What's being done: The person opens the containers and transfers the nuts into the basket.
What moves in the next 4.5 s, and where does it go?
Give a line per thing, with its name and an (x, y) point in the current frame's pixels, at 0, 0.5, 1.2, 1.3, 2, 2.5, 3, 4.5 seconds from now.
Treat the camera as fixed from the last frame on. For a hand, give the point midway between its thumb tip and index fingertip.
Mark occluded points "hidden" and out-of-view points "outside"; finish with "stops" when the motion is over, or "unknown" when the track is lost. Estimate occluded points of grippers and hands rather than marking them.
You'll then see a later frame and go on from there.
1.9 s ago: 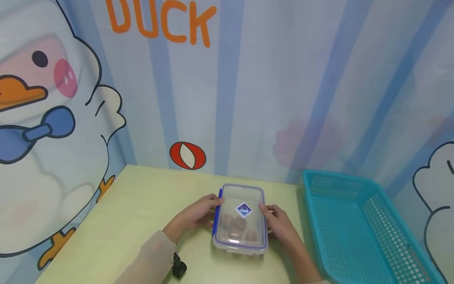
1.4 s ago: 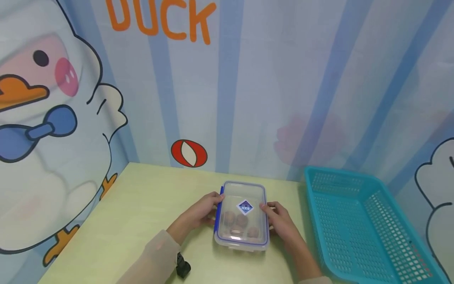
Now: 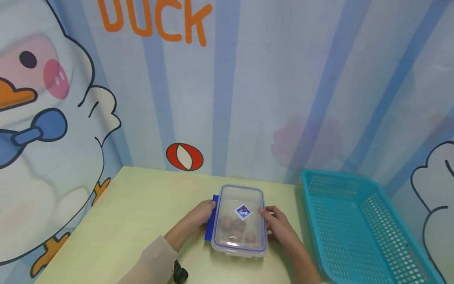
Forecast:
clear plastic lid with blue rim: (240, 218) (240, 218) (241, 219) (241, 218) (241, 218) (239, 211) (228, 194) (185, 198)
left hand: (218, 199) (216, 196) (219, 200) (220, 201) (220, 202) (217, 195) (205, 176) (164, 179)
right hand: (256, 203) (257, 204) (260, 205) (260, 207) (259, 206) (259, 202) (251, 191) (214, 195)

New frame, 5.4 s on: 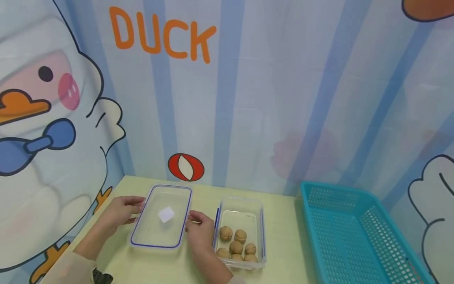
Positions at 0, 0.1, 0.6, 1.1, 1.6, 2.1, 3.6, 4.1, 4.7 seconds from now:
clear plastic lid with blue rim: (162, 215) (163, 218) (164, 225) stops
walnut: (226, 234) (226, 234) (226, 234) (226, 234) (226, 234) hidden (228, 228) (255, 217) (311, 208)
left hand: (149, 198) (149, 201) (150, 208) (151, 209) (151, 208) (181, 196) (223, 202) stops
right hand: (191, 211) (190, 213) (189, 220) (194, 226) (184, 221) (208, 209) (228, 221) (251, 214) (301, 202)

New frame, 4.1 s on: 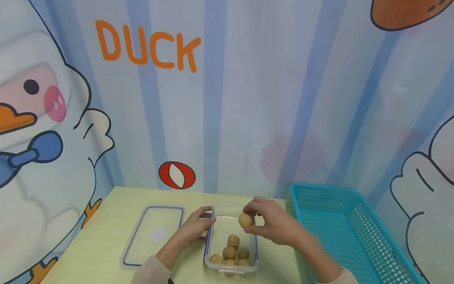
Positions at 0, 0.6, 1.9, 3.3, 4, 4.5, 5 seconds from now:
walnut: (245, 220) (299, 208) (310, 232) (324, 225) stops
right hand: (242, 217) (290, 202) (299, 211) (228, 229) stops

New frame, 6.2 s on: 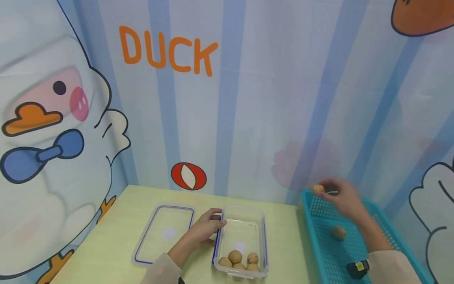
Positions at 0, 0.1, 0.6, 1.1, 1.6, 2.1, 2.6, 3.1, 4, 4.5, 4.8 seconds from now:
walnut: (317, 189) (318, 193) (314, 206) (311, 211) (312, 218) (320, 220) (330, 224) stops
walnut: (235, 256) (235, 256) (235, 256) (235, 256) (235, 256) (235, 256) (235, 256) (235, 256) (233, 256) (232, 254) (235, 239)
right hand: (308, 185) (310, 187) (304, 199) (303, 205) (304, 202) (273, 188) (234, 219) (228, 240) (232, 247) (231, 245) (233, 232)

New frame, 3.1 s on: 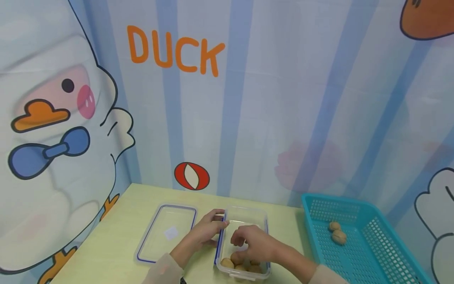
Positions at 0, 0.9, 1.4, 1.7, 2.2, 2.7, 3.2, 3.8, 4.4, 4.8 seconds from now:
walnut: (236, 258) (236, 257) (235, 255) (239, 240) (263, 211) (305, 198) (318, 204) (319, 214) (322, 224) (322, 224)
right hand: (231, 241) (234, 248) (234, 246) (236, 233) (258, 207) (296, 194) (308, 199) (310, 207) (309, 204) (287, 196)

